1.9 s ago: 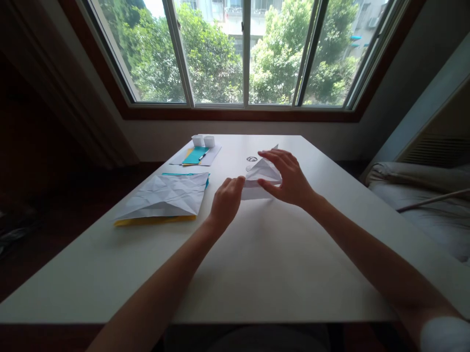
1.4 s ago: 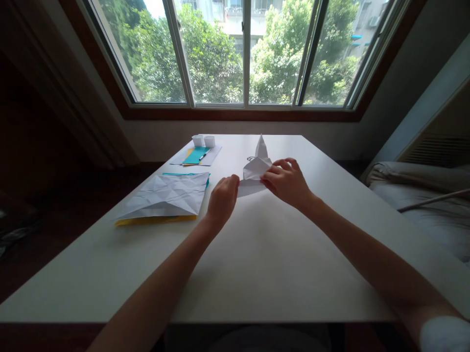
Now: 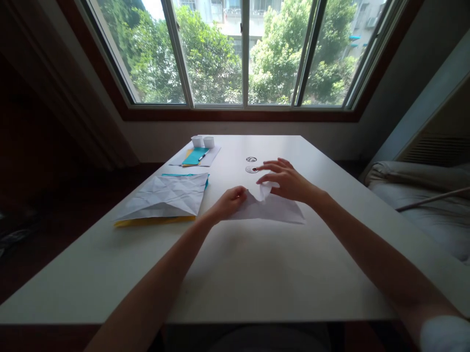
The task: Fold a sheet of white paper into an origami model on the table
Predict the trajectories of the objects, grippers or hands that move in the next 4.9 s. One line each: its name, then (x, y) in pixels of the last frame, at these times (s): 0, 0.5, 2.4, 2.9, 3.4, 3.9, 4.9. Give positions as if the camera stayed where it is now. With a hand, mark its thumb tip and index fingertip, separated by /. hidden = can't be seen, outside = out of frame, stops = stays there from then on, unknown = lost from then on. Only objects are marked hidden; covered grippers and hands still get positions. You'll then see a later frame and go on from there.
creased white paper sheet: (264, 206) (266, 200) (229, 193) (195, 191) (158, 189) (173, 195) (170, 200)
right hand: (266, 186)/(259, 181) (269, 179)/(274, 183) (236, 188)/(233, 188) unknown

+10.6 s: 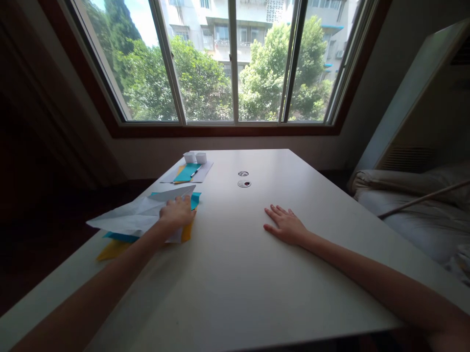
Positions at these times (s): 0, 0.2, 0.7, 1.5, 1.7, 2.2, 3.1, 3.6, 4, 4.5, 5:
creased white paper sheet: (147, 216) (143, 219) (143, 217) (241, 228) (249, 231) (251, 236) (246, 236) (248, 238) (248, 239) (247, 230) (251, 230)
left hand: (196, 209)/(189, 200) (192, 213)/(187, 210) (181, 208)/(179, 213) (253, 247)/(252, 250) (257, 251)/(260, 237) (249, 248)/(239, 219) (237, 229)/(233, 221) (236, 228)/(235, 211) (237, 229)/(235, 211) (235, 225)/(228, 209) (236, 230)/(228, 215)

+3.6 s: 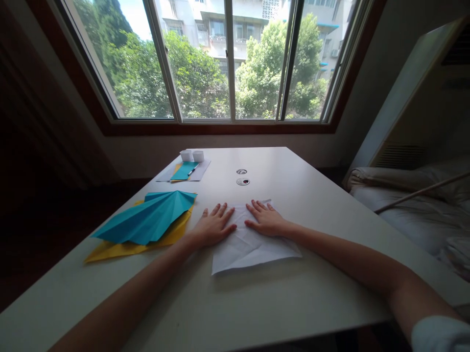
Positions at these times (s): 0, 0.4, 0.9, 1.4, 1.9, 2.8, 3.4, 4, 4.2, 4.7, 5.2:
creased white paper sheet: (248, 236) (248, 236) (246, 228) (251, 228) (256, 239) (251, 232) (257, 223) (254, 220) (254, 220) (255, 238) (257, 240)
left hand: (237, 226)/(234, 209) (238, 227)/(235, 209) (235, 223)/(228, 207) (237, 228)/(227, 213) (246, 249)/(248, 233) (226, 225)/(219, 211) (229, 223)/(225, 204) (226, 220)/(224, 213) (224, 219)/(223, 218) (222, 228)/(224, 231) (235, 238)/(247, 233)
right hand: (246, 222)/(247, 205) (254, 219)/(258, 203) (245, 250)/(246, 222) (265, 228)/(266, 212) (260, 230)/(258, 212) (275, 227)/(277, 207) (279, 213)/(280, 214) (282, 216)/(278, 210) (283, 216)/(279, 215) (286, 219)/(278, 222) (275, 229)/(268, 224)

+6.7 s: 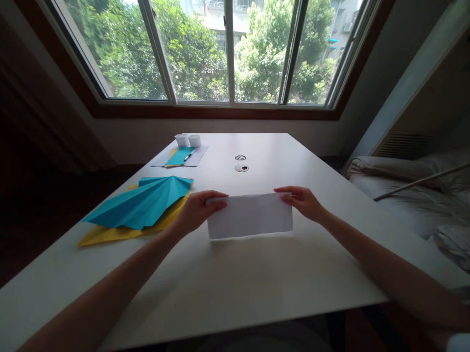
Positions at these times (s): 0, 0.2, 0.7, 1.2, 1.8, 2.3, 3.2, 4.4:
creased white paper sheet: (250, 215) (250, 212) (250, 211) (251, 211) (251, 211) (251, 211) (248, 227) (251, 226)
left hand: (227, 204)/(227, 198) (225, 201)/(224, 193) (224, 199)/(223, 193) (222, 200)/(222, 193) (221, 198)/(220, 192) (221, 197)/(218, 193) (218, 213)/(219, 215) (237, 220)/(246, 222)
right hand: (281, 198)/(274, 191) (282, 196)/(275, 190) (282, 196)/(278, 188) (285, 193)/(280, 186) (286, 193)/(282, 186) (286, 192)/(281, 186) (278, 208)/(276, 209) (274, 209)/(264, 208)

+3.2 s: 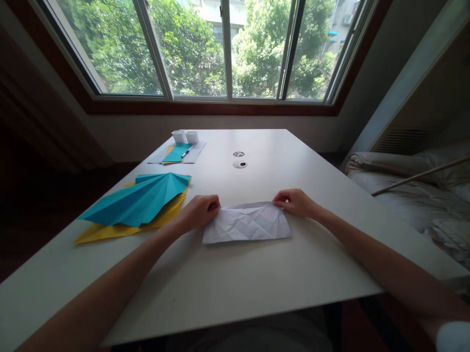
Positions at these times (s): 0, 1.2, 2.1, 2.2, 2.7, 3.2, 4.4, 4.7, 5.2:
left hand: (216, 209)/(217, 211) (236, 216)/(244, 217) (238, 222)/(245, 216) (238, 222)/(245, 216) (245, 222)/(241, 218) (244, 236)/(244, 214) (245, 241)/(243, 213) (234, 240)/(235, 211) (213, 228)/(212, 205)
right hand: (276, 203)/(274, 204) (272, 205)/(263, 203) (245, 219)/(255, 209) (245, 224)/(255, 210) (247, 236)/(253, 217) (248, 241)/(249, 215) (279, 241)/(263, 211) (279, 242)/(264, 211) (280, 240)/(267, 209)

